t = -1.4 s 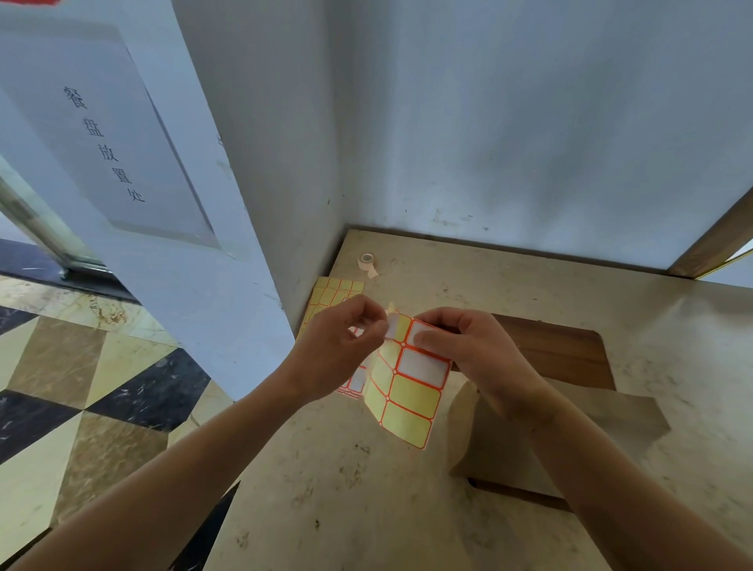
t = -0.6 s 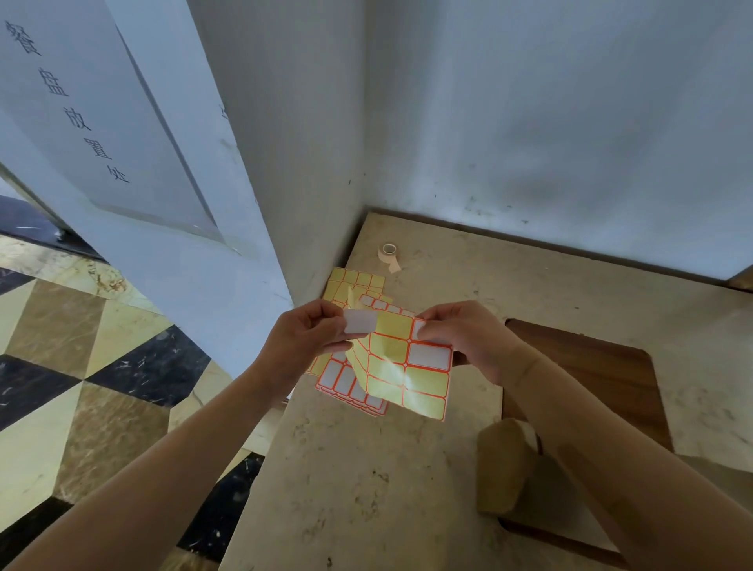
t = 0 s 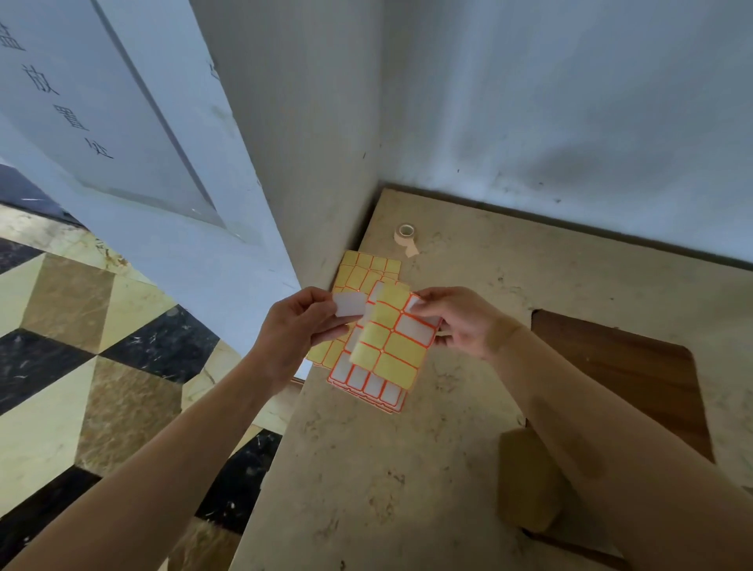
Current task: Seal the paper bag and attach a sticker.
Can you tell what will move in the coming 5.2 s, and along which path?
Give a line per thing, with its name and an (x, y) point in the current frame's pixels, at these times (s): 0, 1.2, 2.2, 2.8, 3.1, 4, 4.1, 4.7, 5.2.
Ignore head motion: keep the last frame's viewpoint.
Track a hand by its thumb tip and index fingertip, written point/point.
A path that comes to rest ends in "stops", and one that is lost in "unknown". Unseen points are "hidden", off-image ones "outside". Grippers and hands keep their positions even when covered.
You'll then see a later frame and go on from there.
brown paper bag: (565, 500) (604, 494) (585, 516) (586, 522) (586, 521) (572, 515) (570, 514) (575, 517) (578, 520)
yellow sticker sheet with red grid: (392, 337) (430, 361) stops
small white sticker: (349, 304) (644, 383) outside outside outside outside outside outside outside
left hand: (333, 303)/(341, 308) (592, 361)/(601, 373) (725, 535)/(691, 513) (719, 527)/(677, 505) (713, 524)/(673, 507) (702, 540)/(692, 540) (714, 547)/(697, 541) outside/(710, 535) (661, 563)/(714, 525)
right hand: (412, 314)/(406, 304) (750, 544)/(713, 485) outside/(721, 569) outside/(724, 566) outside/(725, 566) outside/(717, 560) outside/(715, 544) outside/(700, 552) outside/(709, 553)

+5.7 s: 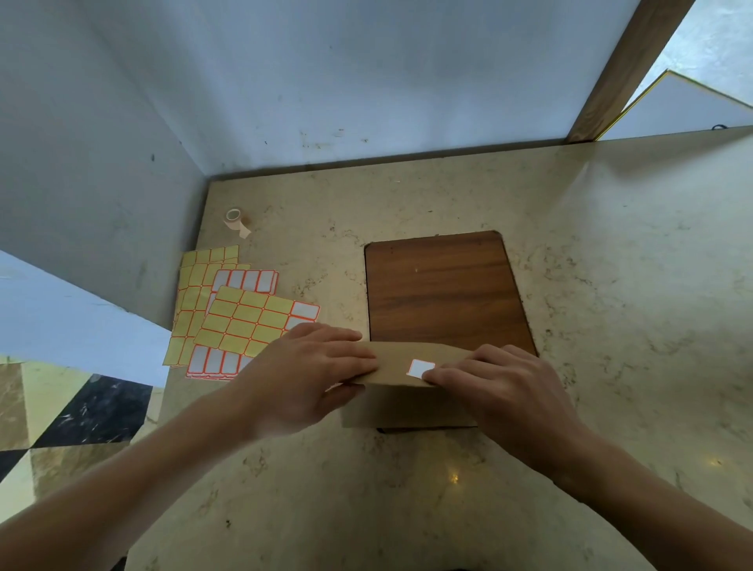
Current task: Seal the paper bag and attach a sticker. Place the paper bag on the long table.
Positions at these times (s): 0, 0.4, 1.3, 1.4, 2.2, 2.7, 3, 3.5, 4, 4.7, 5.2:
left hand: (361, 383)/(382, 362) (339, 373)/(338, 366) (307, 354)/(311, 350) (285, 359)/(290, 357) unknown
right hand: (452, 407)/(428, 379) (494, 375)/(483, 358) (518, 344)/(513, 335) (508, 331)/(504, 323) unknown

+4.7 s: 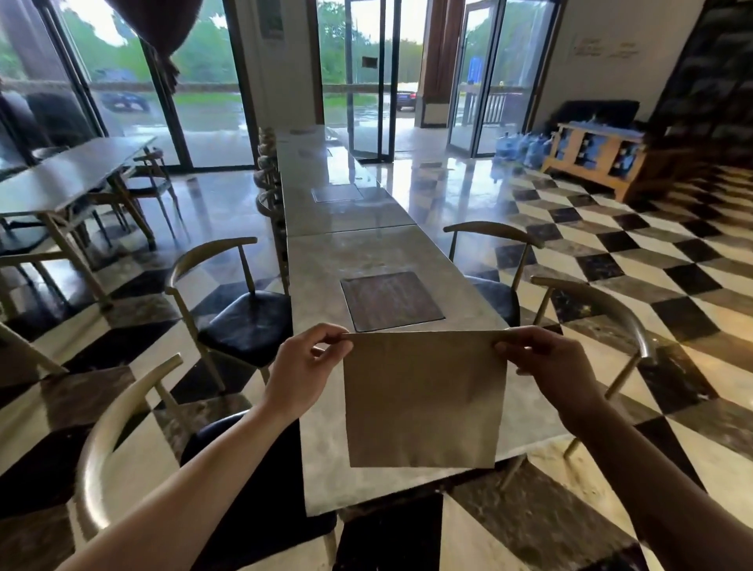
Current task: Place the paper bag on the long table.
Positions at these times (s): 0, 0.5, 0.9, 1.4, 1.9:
brown paper bag: (424, 398) (437, 310) (431, 297) (418, 317) (414, 330)
left hand: (350, 340)/(353, 337) (378, 282)/(381, 277) (380, 277)/(381, 272) (373, 304)/(375, 299) (372, 320)/(374, 314)
right hand: (495, 343)/(495, 334) (484, 278)/(482, 271) (468, 272)/(467, 265) (449, 298)/(448, 289) (448, 315)/(447, 308)

